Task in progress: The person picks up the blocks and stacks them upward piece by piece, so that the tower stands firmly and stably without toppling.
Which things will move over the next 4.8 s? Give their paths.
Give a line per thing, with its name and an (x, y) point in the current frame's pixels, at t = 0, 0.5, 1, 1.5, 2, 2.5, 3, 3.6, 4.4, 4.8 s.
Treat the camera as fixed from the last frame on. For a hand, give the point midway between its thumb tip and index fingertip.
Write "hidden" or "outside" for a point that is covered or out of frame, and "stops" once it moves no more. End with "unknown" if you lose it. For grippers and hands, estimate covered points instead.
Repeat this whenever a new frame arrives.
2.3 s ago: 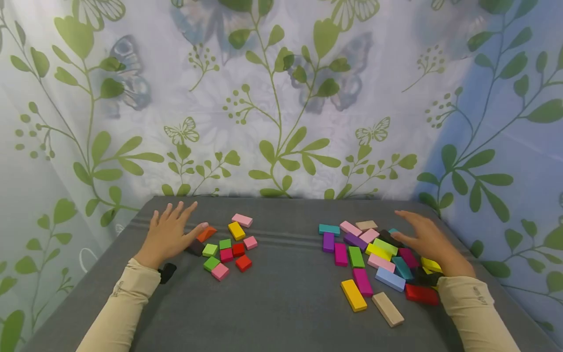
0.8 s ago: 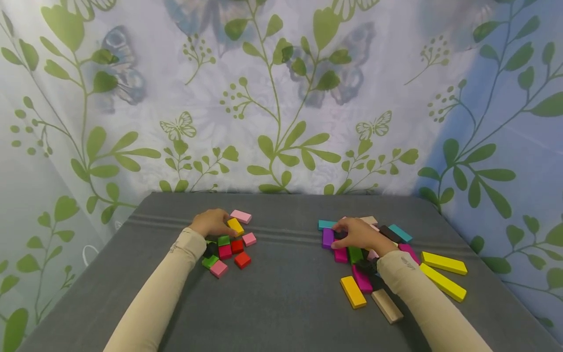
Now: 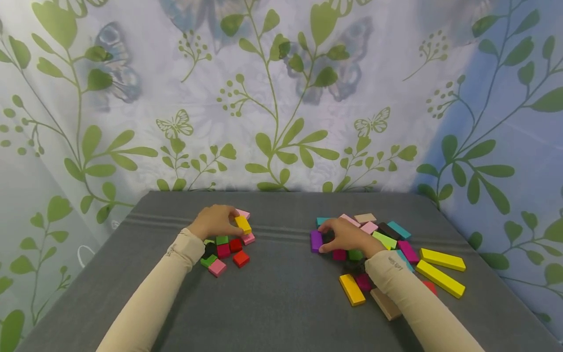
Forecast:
golden yellow block: (243, 225) (267, 258) (269, 259) (271, 261) stops
purple block: (316, 241) (305, 249) (295, 258) (291, 259) (288, 264) stops
light pink block: (243, 213) (243, 213) (243, 213) (243, 213) (243, 213) (243, 213) (243, 213) (240, 214) (247, 212) (255, 213)
teal block: (323, 221) (323, 221) (323, 221) (323, 221) (323, 221) (323, 221) (323, 221) (317, 223) (312, 231) (314, 232)
left hand: (244, 227) (269, 259) (269, 262) (272, 264) (275, 267) (275, 266) (266, 243) (240, 218) (247, 217) (257, 214)
right hand: (323, 242) (312, 251) (303, 258) (300, 260) (296, 264) (296, 264) (327, 229) (329, 224) (320, 233) (322, 235)

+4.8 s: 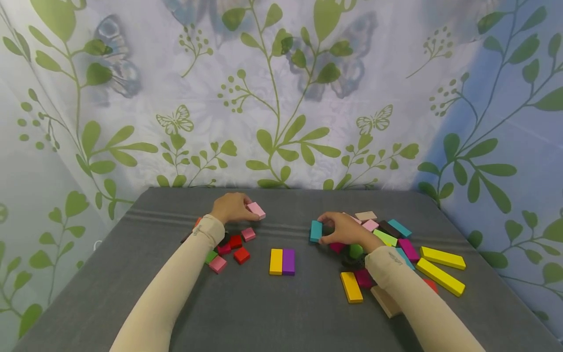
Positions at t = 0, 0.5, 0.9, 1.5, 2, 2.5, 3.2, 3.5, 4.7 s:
light pink block: (256, 210) (279, 224) (291, 240) (303, 260) (300, 262) stops
teal block: (316, 231) (316, 236) (319, 243) (318, 260) (313, 262) stops
left hand: (258, 212) (279, 226) (292, 242) (305, 261) (302, 263) (293, 264) (295, 265) (300, 266) (285, 260)
right hand: (323, 233) (323, 238) (326, 244) (324, 260) (320, 265) (318, 265) (318, 266) (312, 265) (330, 260)

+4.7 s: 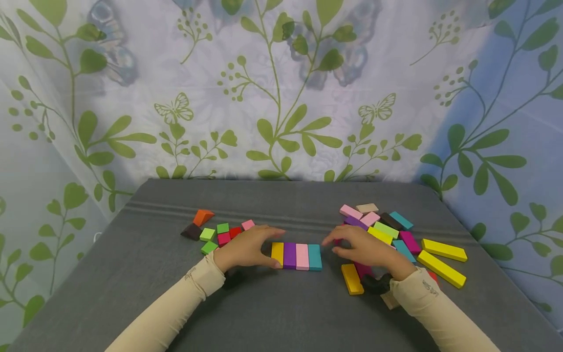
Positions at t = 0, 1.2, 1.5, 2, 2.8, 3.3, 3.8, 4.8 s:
golden yellow block: (352, 279) (326, 247) (313, 232) (300, 231) (296, 238) (288, 239) stops
magenta block: (342, 233) (342, 233) (342, 233) (342, 233) (342, 233) (342, 233) (342, 233) (323, 231)
left hand: (285, 251) (275, 253) (273, 252) (273, 252) (277, 259) (277, 259) (276, 257) (279, 251)
right hand: (332, 252) (335, 251) (321, 235) (309, 233) (310, 240) (303, 240) (323, 227) (331, 237)

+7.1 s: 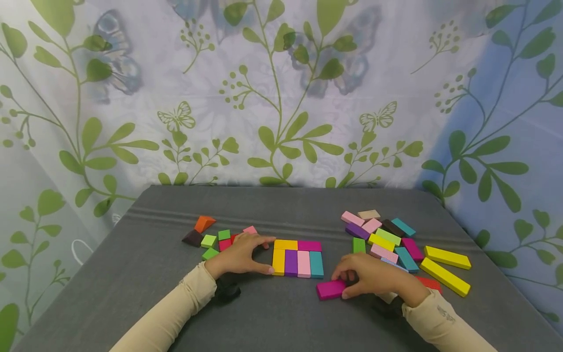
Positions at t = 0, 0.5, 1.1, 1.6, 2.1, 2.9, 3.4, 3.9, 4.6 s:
magenta block: (331, 289) (316, 289) (290, 285) (284, 281) stops
green block: (359, 246) (359, 246) (359, 246) (359, 246) (359, 246) (359, 246) (349, 268) (330, 287) (311, 281)
right hand: (341, 290) (333, 289) (305, 290) (301, 286) (303, 284) (364, 241) (360, 268) (345, 286) (332, 282)

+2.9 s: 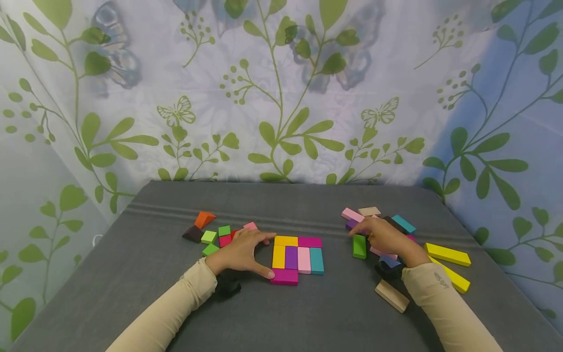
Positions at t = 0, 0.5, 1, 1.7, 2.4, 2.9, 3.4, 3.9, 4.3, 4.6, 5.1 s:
green block: (359, 246) (349, 266) (331, 284) (311, 277) stops
purple block: (352, 225) (352, 225) (352, 225) (352, 225) (352, 225) (349, 235) (343, 247) (313, 248) (292, 254) (287, 254) (286, 254)
right hand: (364, 238) (360, 265) (345, 283) (332, 278) (355, 236) (356, 233) (351, 250) (320, 250) (300, 256) (293, 257) (305, 237)

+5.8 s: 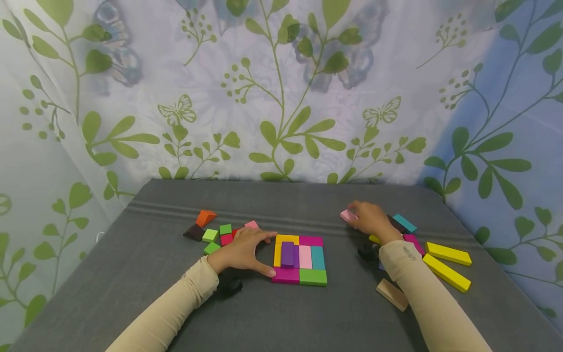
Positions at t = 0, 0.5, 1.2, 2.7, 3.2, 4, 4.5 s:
light pink block: (348, 216) (340, 235) (317, 252) (314, 255) stops
long yellow block: (447, 273) (447, 273) (447, 273) (447, 273) (432, 264) (410, 251) (370, 241)
right hand: (353, 216) (346, 238) (323, 254) (421, 253) unknown

